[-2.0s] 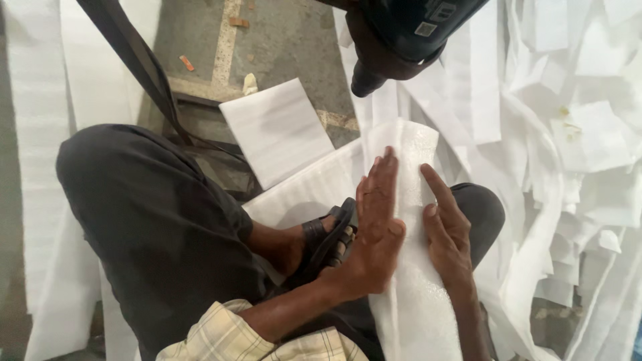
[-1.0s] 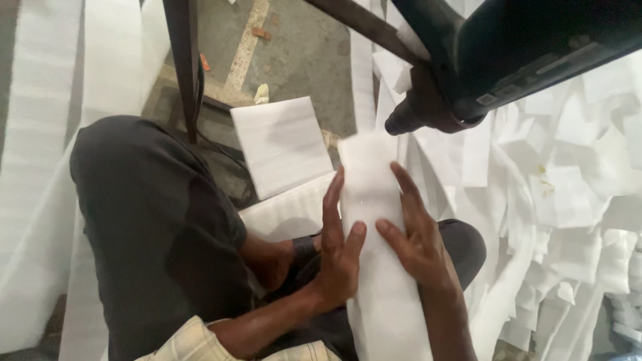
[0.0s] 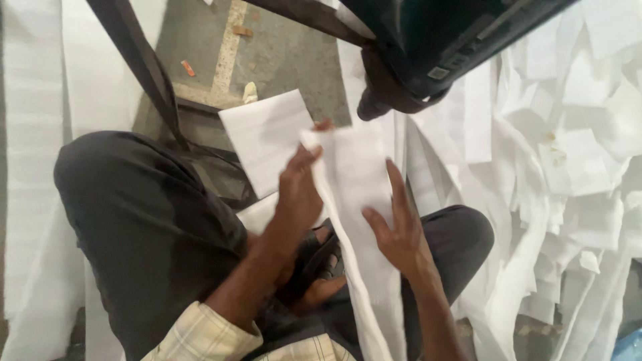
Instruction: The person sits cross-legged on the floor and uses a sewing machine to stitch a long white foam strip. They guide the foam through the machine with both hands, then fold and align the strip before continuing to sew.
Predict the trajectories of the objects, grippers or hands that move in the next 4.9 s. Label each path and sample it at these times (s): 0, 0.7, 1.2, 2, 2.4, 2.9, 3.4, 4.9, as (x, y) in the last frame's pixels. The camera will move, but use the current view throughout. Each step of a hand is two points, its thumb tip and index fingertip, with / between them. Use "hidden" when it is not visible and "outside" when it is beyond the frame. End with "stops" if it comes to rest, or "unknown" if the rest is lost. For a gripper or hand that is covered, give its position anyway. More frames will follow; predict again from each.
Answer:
long white foam strip: (366, 251) (364, 199) (383, 240) (385, 254) (382, 298) (377, 311) stops
left hand: (315, 151)/(326, 127) (303, 110)/(345, 110) (338, 166)/(370, 172) (358, 205)/(349, 210) (369, 248)/(355, 235) (357, 250)/(344, 235) (348, 252)/(337, 241) (345, 256)/(330, 243)
right hand: (364, 208)/(389, 159) (386, 168)/(409, 128) (407, 208)/(423, 178) (409, 225)/(419, 199) (402, 268)/(409, 247) (402, 301)/(409, 272) (403, 305)/(406, 274) (408, 309)/(404, 274)

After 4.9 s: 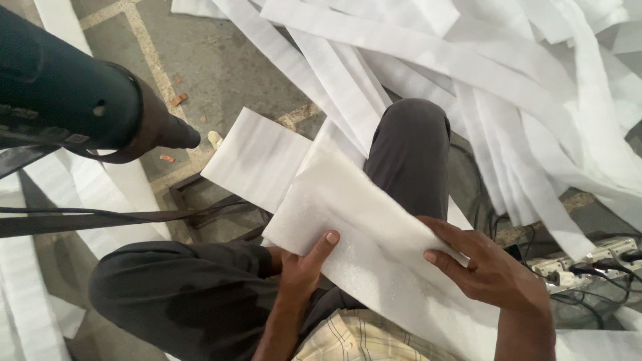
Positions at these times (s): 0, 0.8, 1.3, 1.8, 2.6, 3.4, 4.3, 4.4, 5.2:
long white foam strip: (396, 271) (385, 244) (378, 194) (321, 183) (306, 162) (330, 151) (297, 140) (288, 142) (246, 121)
left hand: (334, 236)/(329, 226) (315, 211)/(313, 185) (201, 125)/(224, 107) (208, 148)/(252, 118) (189, 149)/(243, 116) (221, 128)/(255, 97) (221, 144)/(256, 117) (211, 145)/(242, 115) (195, 142)/(221, 111)
right hand: (426, 254)/(414, 217) (372, 206)/(371, 159) (484, 200)/(478, 173) (366, 184)/(352, 143) (434, 199)/(424, 162) (467, 209)/(463, 175) (409, 179)/(408, 156) (413, 198)/(408, 166) (321, 127)/(320, 109)

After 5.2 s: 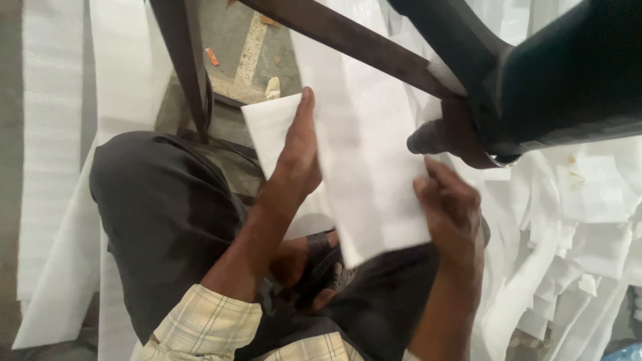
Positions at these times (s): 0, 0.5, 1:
long white foam strip: (363, 125) (365, 78) (387, 103)
left hand: (307, 95)/(342, 93) (319, 93)/(350, 90) (384, 173)/(398, 174)
right hand: (419, 189)/(423, 175) (418, 84)/(428, 65) (423, 194)/(436, 177)

